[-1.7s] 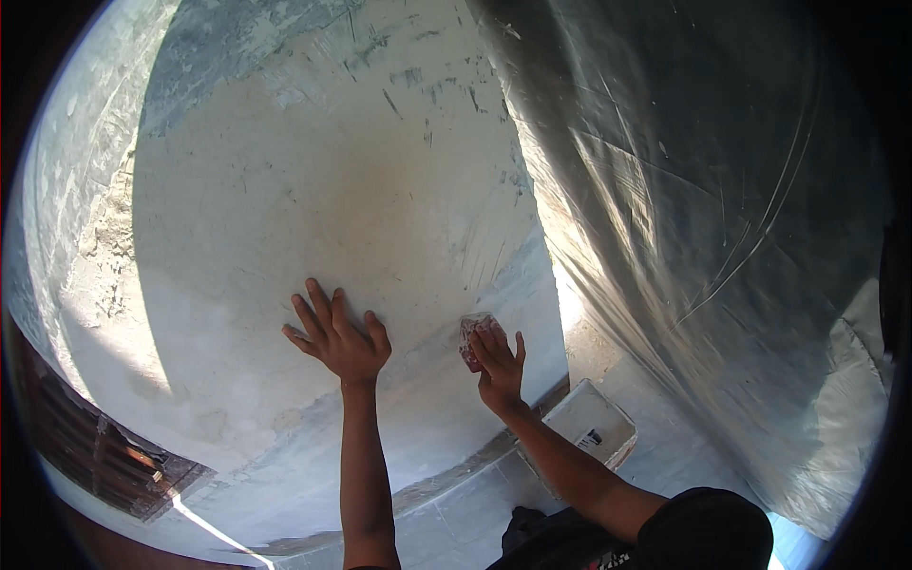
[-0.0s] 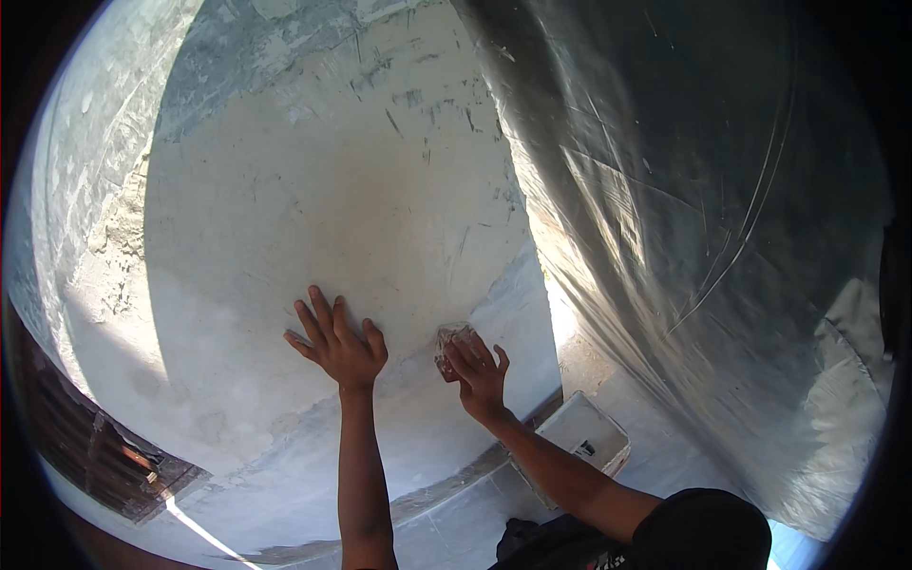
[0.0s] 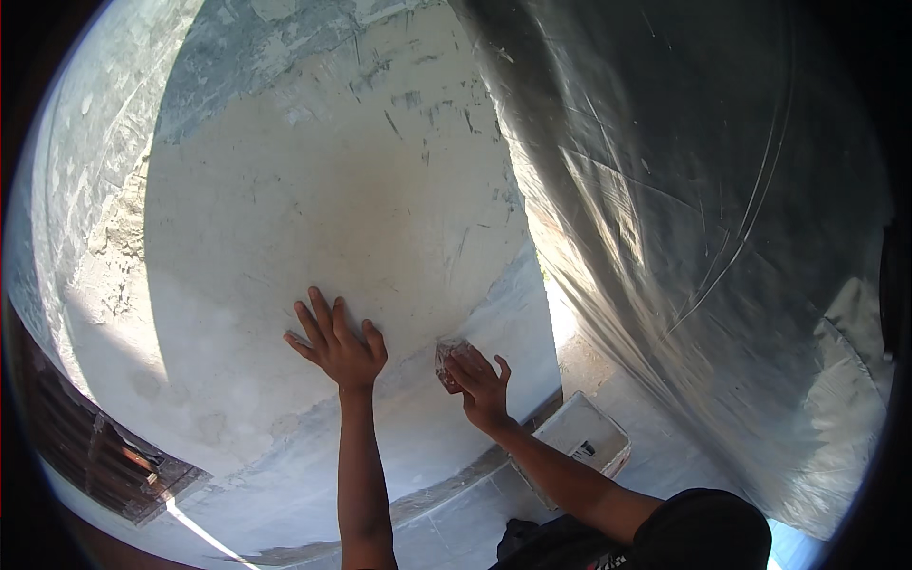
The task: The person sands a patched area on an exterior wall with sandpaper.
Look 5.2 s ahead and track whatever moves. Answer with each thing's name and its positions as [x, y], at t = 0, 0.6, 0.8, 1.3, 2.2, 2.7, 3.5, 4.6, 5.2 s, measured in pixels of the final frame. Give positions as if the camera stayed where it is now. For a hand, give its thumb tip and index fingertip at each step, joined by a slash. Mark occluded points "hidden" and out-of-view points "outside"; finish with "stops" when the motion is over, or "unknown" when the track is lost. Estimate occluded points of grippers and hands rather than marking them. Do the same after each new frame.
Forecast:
red and white plaster-smeared scraper pad: [453, 365] [504, 257] [518, 237] [512, 250] [527, 224] [504, 234] [495, 292] [523, 309] [522, 270]
right hand: [464, 381]/[448, 360] [517, 277]/[505, 247] [531, 268]/[519, 229] [526, 275]/[514, 243] [535, 247]/[533, 216] [511, 261]/[506, 224] [504, 319]/[492, 287] [526, 322]/[526, 295] [530, 295]/[530, 256]

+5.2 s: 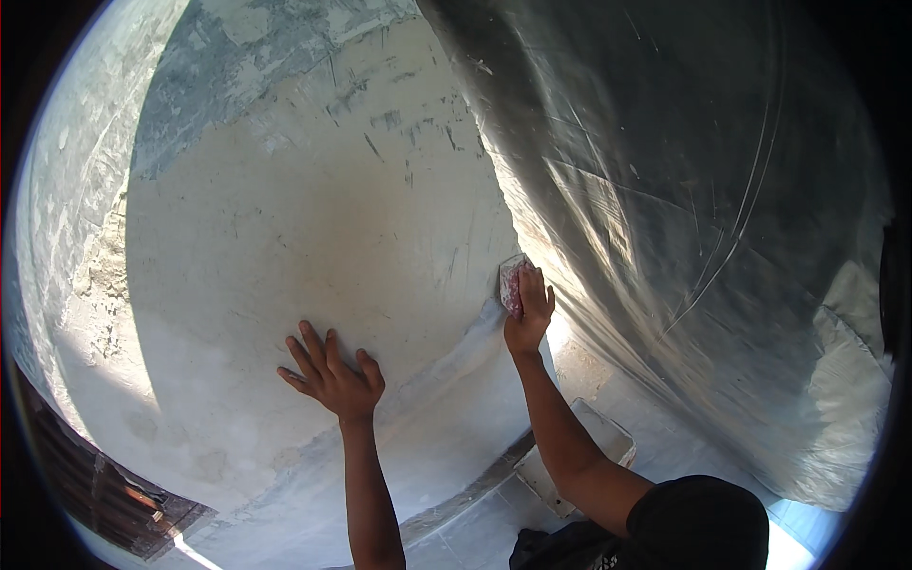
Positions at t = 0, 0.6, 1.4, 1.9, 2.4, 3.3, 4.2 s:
red and white plaster-smeared scraper pad: [514, 284] [539, 307] [537, 261] [504, 282] [472, 339] [462, 303] [473, 271]
left hand: [354, 351]/[327, 331] [354, 351]/[327, 332] [358, 352]/[335, 329] stops
right hand: [524, 308]/[522, 269] [537, 324]/[542, 292] [533, 284]/[545, 255] [507, 304]/[515, 271] [479, 356]/[477, 328] [464, 327]/[457, 297] [484, 296]/[474, 266]

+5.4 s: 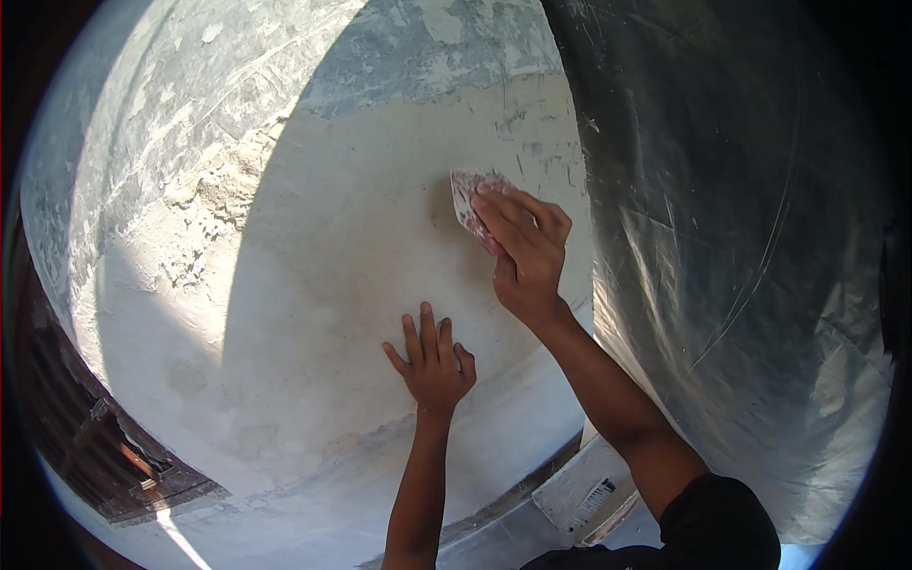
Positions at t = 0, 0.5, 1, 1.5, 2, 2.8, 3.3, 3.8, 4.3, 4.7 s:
red and white plaster-smeared scraper pad: [479, 204] [511, 339] [424, 201] [521, 372] [599, 457] [625, 529] [624, 519] [575, 534] [580, 529] [578, 525]
left hand: [453, 347]/[441, 323] [455, 345]/[445, 319] [445, 357]/[436, 327] [456, 412]/[449, 378] [551, 520]/[534, 499] [559, 547]/[566, 552] [558, 539]/[569, 546] [547, 537]/[559, 542] stops
right hand: [503, 234]/[477, 202] [521, 352]/[499, 335] [437, 225]/[407, 192] [528, 391]/[518, 370] [602, 452]/[598, 450] [630, 540]/[619, 526] [628, 529]/[620, 516] [580, 535]/[577, 530] [586, 527]/[583, 523] [586, 522]/[575, 521]

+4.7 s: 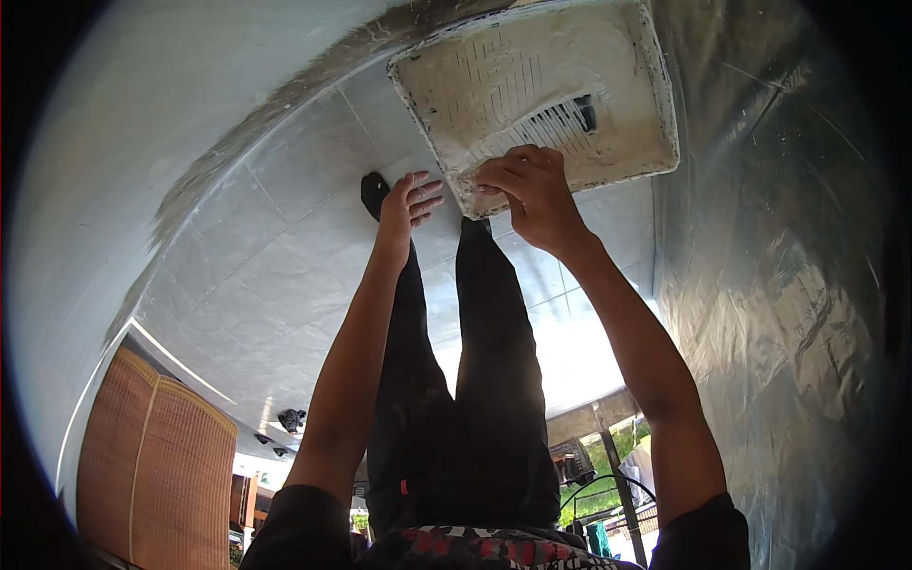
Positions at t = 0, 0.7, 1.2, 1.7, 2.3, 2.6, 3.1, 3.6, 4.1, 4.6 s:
red and white plaster-smeared scraper pad: [492, 182] [481, 183] [497, 175] [518, 166] [564, 141] [499, 144] [470, 176] [590, 142] [576, 157] [596, 172]
left hand: [408, 172]/[428, 174] [412, 164]/[436, 162] [411, 162]/[437, 160] [410, 160]/[437, 156] [408, 160]/[437, 156] [410, 159]/[440, 156] [406, 158]/[437, 156] [412, 155]/[434, 154] stops
right hand: [511, 183]/[488, 172] [509, 209]/[486, 210] [521, 198]/[504, 198] [542, 196]/[520, 197] [578, 170]/[552, 167] [526, 170]/[491, 172] [512, 199]/[488, 212] [621, 172]/[591, 178] [589, 169]/[562, 155] [610, 180]/[588, 166]

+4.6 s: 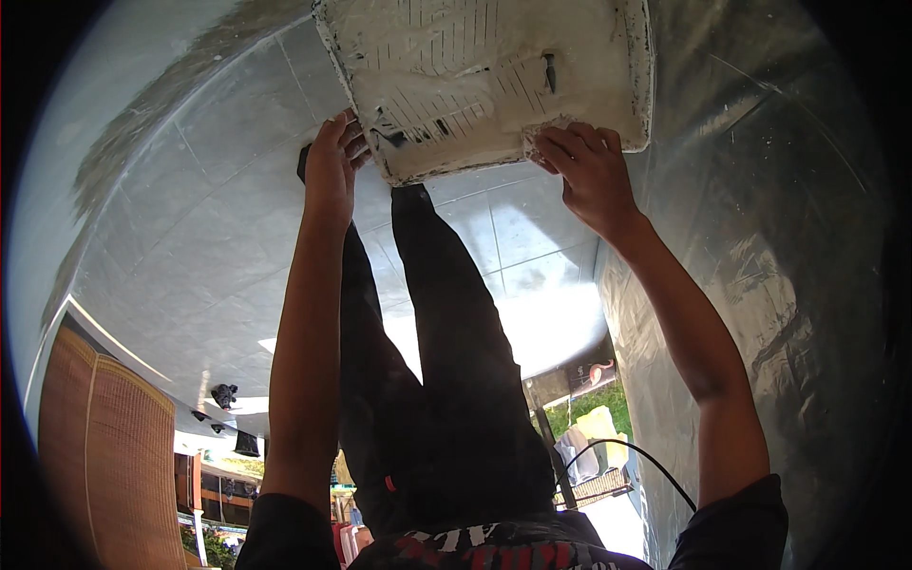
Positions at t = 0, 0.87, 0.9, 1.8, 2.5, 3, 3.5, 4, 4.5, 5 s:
red and white plaster-smeared scraper pad: [550, 142] [588, 88] [587, 88] [558, 101] [562, 110] [538, 107] [500, 110] [504, 94] [490, 149] [525, 107]
right hand: [566, 153]/[541, 134] [587, 100]/[588, 86] [587, 100]/[589, 85] [569, 109]/[565, 93] [578, 110]/[566, 94] [551, 108]/[546, 97] [512, 102]/[509, 90] [524, 109]/[509, 100] [509, 154]/[486, 154] [542, 114]/[525, 107]

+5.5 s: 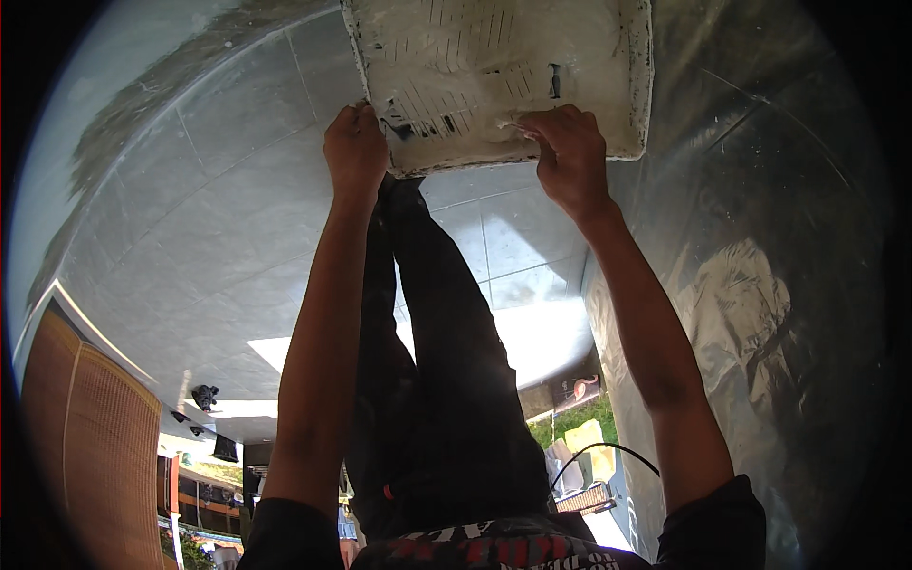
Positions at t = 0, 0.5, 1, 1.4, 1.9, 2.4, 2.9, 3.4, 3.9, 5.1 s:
red and white plaster-smeared scraper pad: [520, 127] [462, 149] [535, 140] [525, 119] [527, 124] [527, 128] [534, 132] [522, 124] [527, 124] [621, 124]
left hand: [366, 108]/[372, 112] [369, 109]/[374, 111] [366, 111]/[371, 111] [368, 109]/[372, 116] [369, 109]/[370, 110] [369, 108]/[370, 109] [369, 107]/[372, 113] [366, 108]/[368, 109] [367, 108]/[371, 114] [406, 102]/[376, 62]
right hand: [540, 139]/[521, 126] [490, 143]/[466, 143] [549, 140]/[536, 132] [538, 125]/[523, 119] [532, 114]/[523, 107] [542, 130]/[519, 118] [545, 121]/[531, 116] [525, 113]/[517, 102] [529, 103]/[520, 93] [662, 133]/[639, 96]

